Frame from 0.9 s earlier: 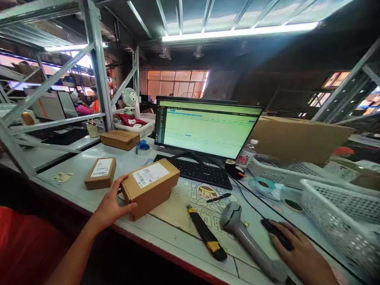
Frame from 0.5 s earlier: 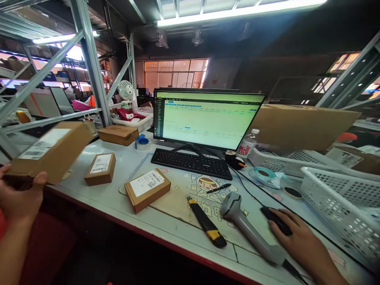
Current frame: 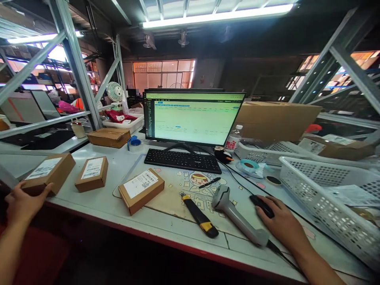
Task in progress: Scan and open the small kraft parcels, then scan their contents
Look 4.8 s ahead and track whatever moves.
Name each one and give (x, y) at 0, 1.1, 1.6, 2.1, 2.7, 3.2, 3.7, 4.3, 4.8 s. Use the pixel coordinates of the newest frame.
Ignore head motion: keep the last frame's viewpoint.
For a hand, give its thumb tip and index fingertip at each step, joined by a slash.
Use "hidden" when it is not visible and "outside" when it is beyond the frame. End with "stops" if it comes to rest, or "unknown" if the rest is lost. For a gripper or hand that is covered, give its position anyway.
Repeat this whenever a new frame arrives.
small kraft parcel with barcode label: (92, 173) (92, 173) (92, 173) (94, 173) (96, 171) (96, 171) (96, 172) (108, 158) (170, 171)
black computer mouse: (262, 206) (261, 206) (261, 205) (262, 204) (264, 206) (264, 206) (263, 206) (267, 206) (271, 213)

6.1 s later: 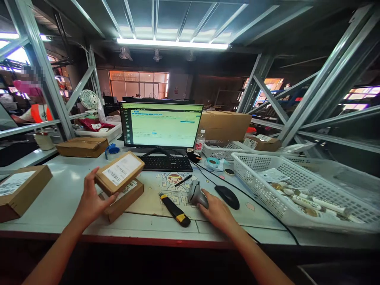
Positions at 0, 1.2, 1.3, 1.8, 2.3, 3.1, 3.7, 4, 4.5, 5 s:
small kraft parcel with barcode label: (120, 173) (118, 178) (117, 184) (121, 182) (122, 181) (122, 181) (124, 183) (125, 183) (98, 177) (56, 186)
black computer mouse: (227, 196) (224, 193) (220, 193) stops
left hand: (117, 191)/(98, 167) (118, 205)/(93, 183) (116, 203)/(93, 184) (116, 200)/(93, 183) (116, 200)/(90, 184) (117, 205)/(91, 188) (117, 207)/(94, 188) (118, 208)/(93, 187) (94, 198)/(71, 183) (66, 195)/(37, 192)
right hand: (200, 203)/(201, 190) (219, 195)/(220, 187) (219, 194)/(219, 187) (220, 192)/(218, 187) (220, 192)/(218, 187) (218, 194)/(216, 188) (217, 194)/(215, 188) (217, 194)/(216, 187) stops

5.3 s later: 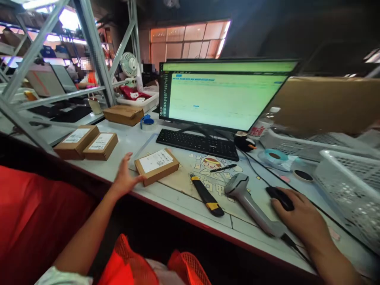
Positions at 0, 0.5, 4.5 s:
small kraft parcel with QR code label: (157, 166) (161, 162) (170, 168)
left hand: (143, 174)/(130, 153) (154, 189)/(132, 160) (167, 186)/(154, 170)

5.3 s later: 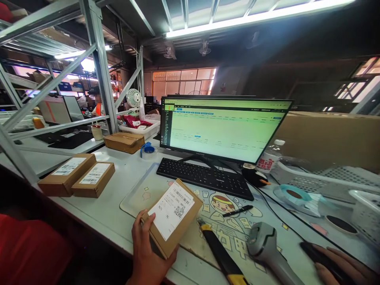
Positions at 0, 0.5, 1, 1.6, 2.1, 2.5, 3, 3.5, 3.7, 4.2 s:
gray handheld barcode scanner: (275, 260) (275, 260) (275, 260) (275, 260) (275, 260) (275, 260) (275, 268) (297, 260) (284, 254) (267, 252)
black computer mouse: hidden (334, 267) (335, 269) (333, 269) (332, 268) (341, 269) (342, 281) stops
left hand: (168, 237)/(153, 215) (170, 236)/(151, 214) (171, 236)/(151, 212) (171, 236)/(152, 213) (171, 236)/(153, 213) (172, 238)/(154, 214) (169, 241)/(159, 220) stops

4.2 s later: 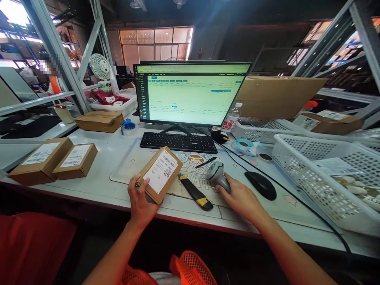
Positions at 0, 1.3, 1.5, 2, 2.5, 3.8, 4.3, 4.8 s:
gray handheld barcode scanner: (222, 180) (226, 189) stops
black computer mouse: (261, 184) (257, 180) (256, 178) (254, 179) (256, 180) hidden hidden hidden
right hand: (218, 185)/(222, 174) (254, 180)/(252, 172) (251, 180)/(250, 173) (250, 179)/(249, 171) (254, 180)/(251, 172) unknown

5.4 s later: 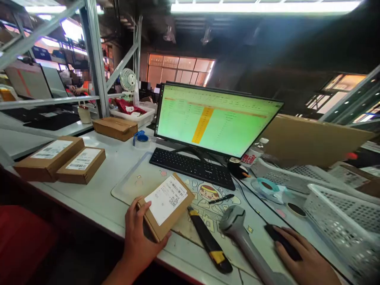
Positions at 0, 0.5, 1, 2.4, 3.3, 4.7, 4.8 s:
small kraft parcel with QR code label: (167, 205) (168, 206) (165, 203) (165, 204) (166, 204) (152, 204) (152, 203)
gray handheld barcode scanner: (245, 245) (245, 245) (245, 245) (250, 231) (269, 256) stops
black computer mouse: (283, 241) (282, 246) (287, 245) (299, 257) stops
left hand: (160, 225)/(148, 203) (162, 226)/(146, 201) (163, 224)/(149, 202) (162, 221)/(153, 204) (162, 221)/(151, 201) (141, 212)/(140, 182) (139, 210)/(137, 181)
right hand: (275, 240)/(272, 227) (274, 240)/(273, 226) (273, 239)/(272, 222) (243, 226)/(251, 223) (206, 181)/(208, 175) (175, 225)/(177, 195) (175, 221)/(176, 194)

